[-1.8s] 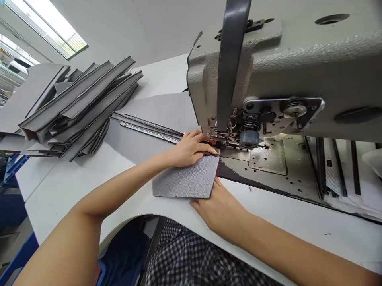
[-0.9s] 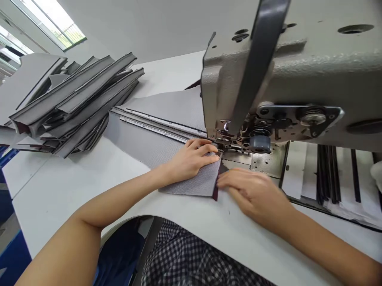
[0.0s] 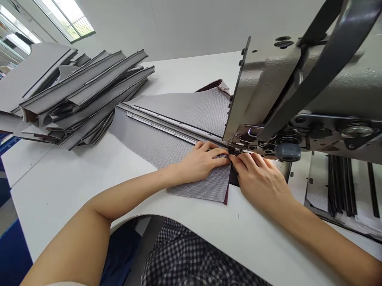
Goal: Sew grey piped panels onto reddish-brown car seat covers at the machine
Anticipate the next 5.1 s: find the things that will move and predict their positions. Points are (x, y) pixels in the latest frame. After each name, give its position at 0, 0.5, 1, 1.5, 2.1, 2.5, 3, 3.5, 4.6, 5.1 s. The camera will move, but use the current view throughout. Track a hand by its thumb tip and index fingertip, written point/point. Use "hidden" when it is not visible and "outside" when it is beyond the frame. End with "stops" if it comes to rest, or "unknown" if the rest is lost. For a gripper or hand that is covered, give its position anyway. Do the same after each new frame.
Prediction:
reddish-brown seat cover with grey backing: (177, 133) (175, 131) (175, 132) (177, 124) (180, 120) (179, 119) (181, 115) (185, 110) (183, 112) (155, 181)
left hand: (214, 161)/(228, 162) (222, 182)/(232, 165) (209, 183)/(226, 180) (215, 167)/(226, 168) (218, 169)/(220, 172) (216, 168)/(218, 172) (217, 163)/(223, 165) (216, 150)/(225, 153) (198, 114)/(193, 102) (162, 160)/(165, 145)
right hand: (242, 167)/(232, 156) (247, 193)/(233, 189) (192, 217)/(200, 192) (193, 201)/(204, 180) (196, 189)/(203, 173) (214, 203)/(205, 192) (241, 170)/(228, 164) (242, 168)/(231, 161) (247, 170)/(238, 164) unknown

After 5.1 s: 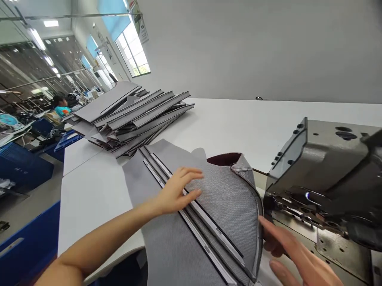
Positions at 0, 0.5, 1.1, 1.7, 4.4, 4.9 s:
reddish-brown seat cover with grey backing: (194, 213) (184, 220) (183, 239) (182, 196) (218, 228) (218, 228)
left hand: (203, 192)/(207, 179) (232, 199)/(229, 198) (223, 211)/(232, 216) (248, 212)/(245, 212) outside unknown

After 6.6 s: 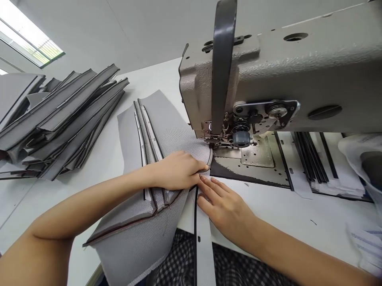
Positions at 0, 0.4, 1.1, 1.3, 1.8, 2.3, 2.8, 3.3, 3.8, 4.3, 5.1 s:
reddish-brown seat cover with grey backing: (154, 175) (155, 176) (154, 175) (156, 175) (155, 172) (157, 173) (156, 172) (162, 169) stops
white strip with black edge: (204, 234) (199, 236) (199, 236) (200, 233) (204, 226) (206, 227) (209, 229) (211, 223) (203, 222) (201, 209) (201, 216)
left hand: (198, 174)/(209, 172) (198, 175)/(203, 177) (200, 176)/(202, 176) (200, 176)/(202, 176) (199, 172)/(202, 174) (200, 173)/(201, 174) (197, 178)/(201, 172) (205, 169)/(208, 171) (200, 177)/(205, 166) (206, 166)/(210, 161) (197, 192)/(204, 175)
right hand: (205, 199)/(203, 202) (203, 200)/(200, 204) (203, 198)/(201, 204) (204, 198)/(201, 203) (206, 197)/(202, 204) (209, 197)/(202, 201) (211, 192)/(203, 191) (214, 187)/(206, 186) (210, 194)/(201, 185) (208, 189)/(202, 180) (208, 207)/(202, 202)

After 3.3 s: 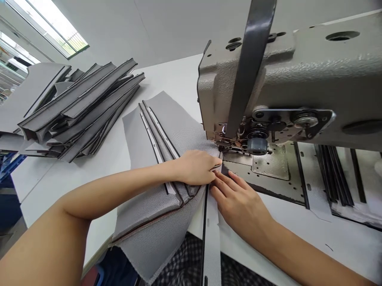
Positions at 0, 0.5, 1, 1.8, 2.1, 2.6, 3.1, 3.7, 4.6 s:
reddish-brown seat cover with grey backing: (168, 165) (168, 162) (168, 164) (167, 163) (168, 156) (172, 149) (171, 146) (170, 146) (171, 138)
white strip with black edge: (212, 226) (203, 224) (203, 211) (202, 218) (206, 209) (208, 205) (208, 198) hidden hidden
left hand: (212, 172)/(215, 173) (205, 178)/(212, 169) (213, 169)/(217, 164) (201, 193)/(210, 177) (208, 184)/(213, 176) (208, 185)/(213, 171) (213, 174)/(217, 168) (212, 173)/(217, 170) (216, 193)/(225, 169)
right hand: (219, 190)/(211, 189) (214, 197)/(206, 187) (212, 192)/(207, 182) (211, 211)/(205, 204) (214, 206)/(208, 201) (215, 211)/(211, 207) (216, 205)/(211, 201) (217, 212)/(206, 196) (219, 193)/(212, 187)

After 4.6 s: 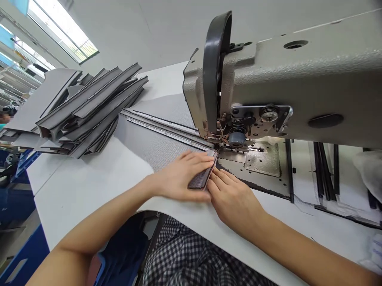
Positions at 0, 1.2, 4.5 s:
reddish-brown seat cover with grey backing: (168, 135) (167, 125) (149, 175)
left hand: (208, 186)/(218, 164) (205, 164)/(215, 159) (144, 183)/(142, 178)
right hand: (212, 187)/(206, 181) (210, 180)/(205, 173) (208, 177)/(211, 165)

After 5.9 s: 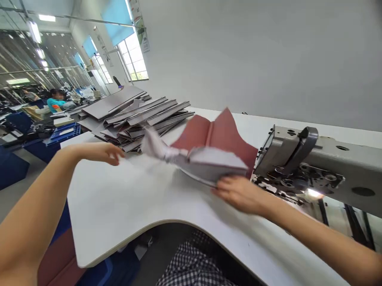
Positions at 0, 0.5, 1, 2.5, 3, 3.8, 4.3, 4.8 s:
reddish-brown seat cover with grey backing: (209, 151) (200, 164) (184, 188) hidden (218, 175) (218, 175) (198, 161) (202, 156)
grey curved fabric panel: hidden hidden hidden hidden hidden (176, 201) (202, 207) (211, 201)
left hand: (124, 158)/(123, 156) (182, 154)/(179, 153) (164, 164)/(157, 162) unknown
right hand: (223, 197)/(216, 199) (202, 201)/(201, 185) (213, 226)/(209, 199) unknown

